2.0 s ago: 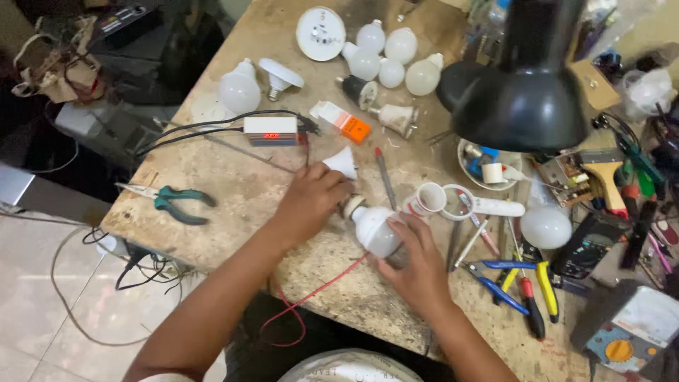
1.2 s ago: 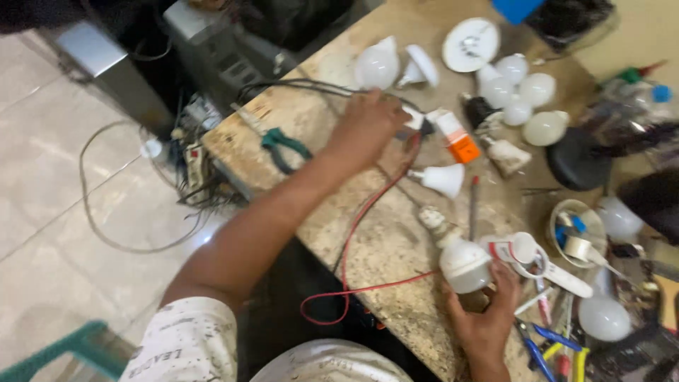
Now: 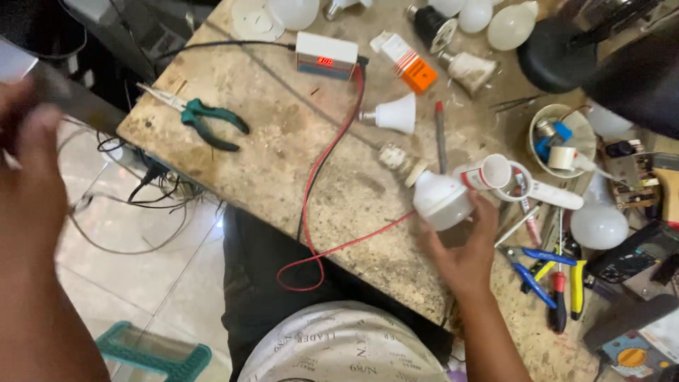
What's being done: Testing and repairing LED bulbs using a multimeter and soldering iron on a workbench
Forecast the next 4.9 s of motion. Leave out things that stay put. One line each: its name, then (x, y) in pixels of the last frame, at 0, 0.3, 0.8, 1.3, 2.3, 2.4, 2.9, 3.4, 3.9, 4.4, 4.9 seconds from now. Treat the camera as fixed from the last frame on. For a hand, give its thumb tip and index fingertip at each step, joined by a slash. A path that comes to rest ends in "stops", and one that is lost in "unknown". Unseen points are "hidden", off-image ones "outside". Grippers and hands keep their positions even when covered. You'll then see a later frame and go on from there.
large white LED bulb body: (439, 198) (439, 197) (439, 195) (440, 196) (425, 209) (426, 211) (424, 213) (415, 222) stops
translucent bulb diffuser dome: (449, 212) (451, 211) (450, 209) (451, 210) (435, 224) (437, 226) (436, 228) (428, 237) (432, 232) (424, 235) (432, 234)
beige bulb socket with grey cord: (402, 162) (402, 162) (402, 162) (402, 162) (396, 183) (397, 184) (398, 184) (392, 191) stops
black power cord with plug: (195, 171) (163, 220) (211, 210) (220, 205) (162, 235) stops
right hand: (426, 229)/(472, 192) (425, 224)/(473, 192) (427, 223)/(472, 191) (425, 225)/(472, 191) (414, 238)/(455, 203) (413, 237)/(456, 203) (430, 228)/(453, 191) (409, 248)/(440, 219) (423, 236)/(440, 210) (437, 226)/(426, 215) (400, 246)/(453, 203)

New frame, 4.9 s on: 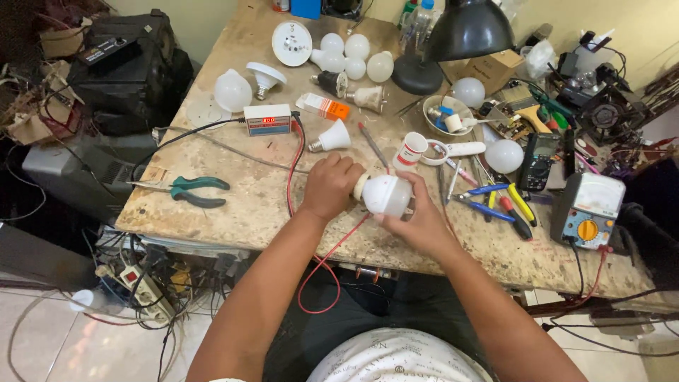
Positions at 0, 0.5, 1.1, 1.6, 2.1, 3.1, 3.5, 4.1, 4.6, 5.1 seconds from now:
large white LED bulb body: (384, 194) (385, 194) (385, 193) (384, 192) (384, 193) (428, 184) (421, 188) (424, 162) hidden hidden
translucent bulb diffuser dome: (399, 198) (400, 198) (401, 196) (400, 195) (398, 196) (438, 188) (427, 196) (429, 167) hidden hidden
beige bulb socket with grey cord: (360, 186) (360, 185) (360, 185) (360, 183) (359, 184) (338, 166) (343, 172) (343, 174) (347, 176) (349, 175)
flat white disc-shaped LED bulb: (265, 75) (265, 75) (265, 75) (265, 75) (265, 75) (265, 75) (265, 75) (265, 75) (260, 75) (331, 65)
left hand: (356, 176)/(355, 176) (355, 175)/(354, 175) (356, 175)/(355, 175) (354, 182)/(355, 176) (353, 183)/(354, 175) (335, 171)/(331, 162) (337, 183)/(334, 165) (339, 184)/(337, 168) (338, 184)/(339, 165) (345, 187)/(343, 163)
right hand: (382, 216)/(402, 172) (388, 202)/(400, 178) (387, 202)/(399, 177) (384, 208)/(400, 170) (387, 202)/(395, 180) (419, 202)/(453, 168) (413, 212)/(430, 166) (405, 175)/(420, 135) (265, 83)/(270, 67) (344, 59)/(343, 65)

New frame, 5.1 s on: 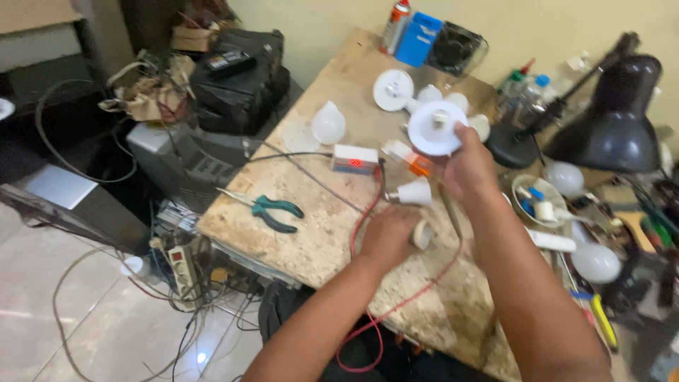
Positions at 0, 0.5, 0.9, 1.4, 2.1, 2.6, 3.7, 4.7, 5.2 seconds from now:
flat white disc-shaped LED bulb: (437, 127) (504, 248) (461, 252) (460, 243) (450, 258) (448, 254) (446, 260) (445, 255) (443, 252)
left hand: (414, 245)/(418, 221) (413, 245)/(420, 225) (420, 254)/(425, 234) (416, 245)/(418, 232) (417, 242)/(424, 233) (420, 229)/(419, 234) (420, 231)/(420, 230) (423, 237)/(421, 238) (425, 240)/(424, 237)
right hand: (453, 125)/(448, 128) (551, 254)/(514, 211) (485, 256)/(476, 225) (455, 257)/(475, 236) (435, 284)/(445, 241) (461, 259)/(465, 230) (444, 289)/(459, 236) (479, 265)/(469, 239) (441, 280)/(457, 235)

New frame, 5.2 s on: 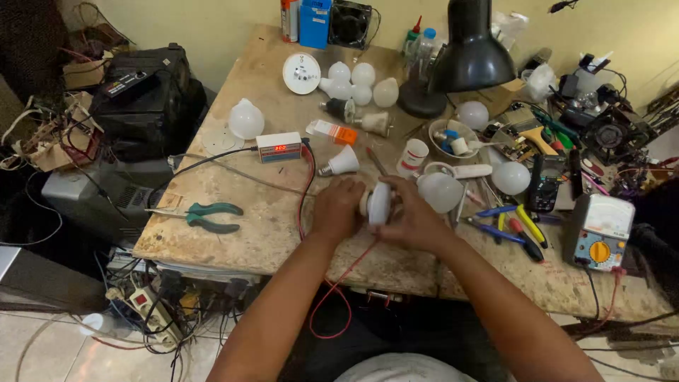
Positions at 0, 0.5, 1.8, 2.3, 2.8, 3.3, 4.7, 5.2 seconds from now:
large white LED bulb body: (438, 190) (438, 190) (438, 190) (448, 190) (434, 247) (428, 246) (423, 245) (418, 244)
translucent bulb diffuser dome: (443, 193) (443, 193) hidden (456, 196) (444, 240) (438, 245) stops
flat white disc-shaped LED bulb: (379, 205) (377, 203) (280, 111) stops
left hand: (362, 200)/(361, 198) (356, 209)/(357, 194) (354, 211)/(357, 190) (359, 218)/(361, 180) (434, 263)/(438, 218) (434, 268)/(438, 221) (432, 258)/(435, 217) (423, 259)/(428, 218)
right hand: (386, 231)/(389, 187) (369, 230)/(383, 178) (364, 139)/(367, 115) (435, 205)/(462, 176) (444, 234)/(440, 220) (444, 239)/(437, 217) (437, 250)/(437, 226) (441, 250)/(444, 228)

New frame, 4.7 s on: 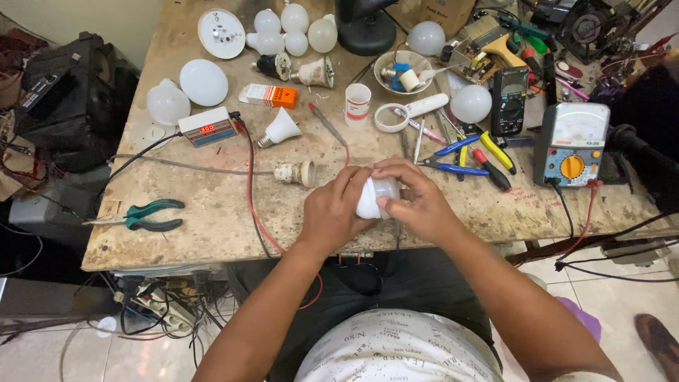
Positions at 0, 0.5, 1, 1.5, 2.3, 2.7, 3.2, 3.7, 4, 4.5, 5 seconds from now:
large white LED bulb body: (370, 198) (365, 198) (349, 181) (354, 180) (357, 187) (357, 187) (361, 178) (358, 115) (353, 83) (326, 73) (321, 76)
translucent bulb diffuser dome: (386, 196) (391, 196) (445, 147) (445, 137) stops
left hand: (379, 210)/(370, 168) (373, 212)/(364, 169) (377, 208)/(340, 152) (382, 212)/(347, 155) (386, 211)/(350, 161) (385, 214)/(349, 160) (383, 202)/(352, 151) (374, 145)/(352, 92) (369, 112)/(343, 64) (344, 99)/(313, 56) (341, 99)/(306, 60)
right hand: (380, 202)/(376, 177) (384, 201)/(383, 177) (430, 158)/(447, 125) (418, 170)/(428, 149) (385, 209)/(386, 182) (381, 217)/(384, 182) (384, 210)/(390, 171) (390, 166)/(391, 135) (397, 164)/(391, 139) (443, 72)/(438, 59) (405, 19)/(410, 19)

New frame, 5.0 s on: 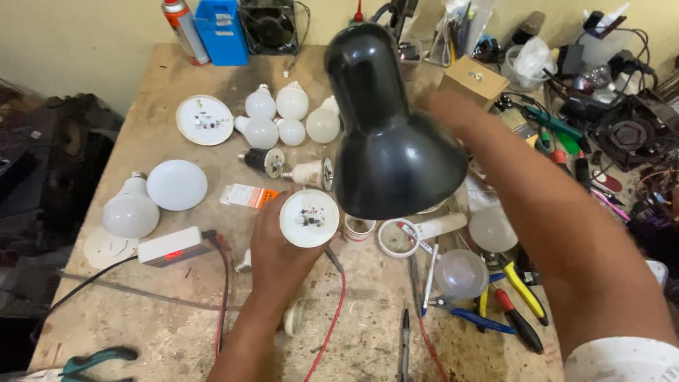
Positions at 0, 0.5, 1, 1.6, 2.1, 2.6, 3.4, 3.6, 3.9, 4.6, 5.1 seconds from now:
large white LED bulb body: (309, 219) (307, 221) (304, 221) (308, 223) (308, 222) (328, 251) (320, 330) (306, 331) (308, 322) stops
beige bulb socket with grey cord: (293, 317) (293, 317) (293, 317) (293, 317) (293, 317) (293, 317) (281, 315) (281, 319) (286, 318) (279, 322) (280, 327)
frosted white globe bulb: (438, 132) (433, 127) (433, 122) (521, 153) (507, 153) (501, 172) stops
left hand: (334, 236)/(293, 191) (329, 237)/(293, 196) (328, 236)/(293, 195) (330, 237)/(292, 197) (331, 236)/(292, 198) (338, 278)/(318, 219) (269, 343)/(277, 303) (274, 337)/(279, 307) (280, 335)/(278, 310) (272, 333)/(271, 314) (267, 333)/(269, 318)
right hand: (415, 111)/(420, 107) (438, 143)/(428, 112) (432, 139)/(428, 107) (511, 175)/(513, 132) (499, 174)/(502, 136) (362, 294)/(372, 211) (336, 380)/(340, 305) (330, 365)/(322, 308) (320, 358)/(321, 300) (314, 359)/(322, 287) (316, 364)/(319, 295)

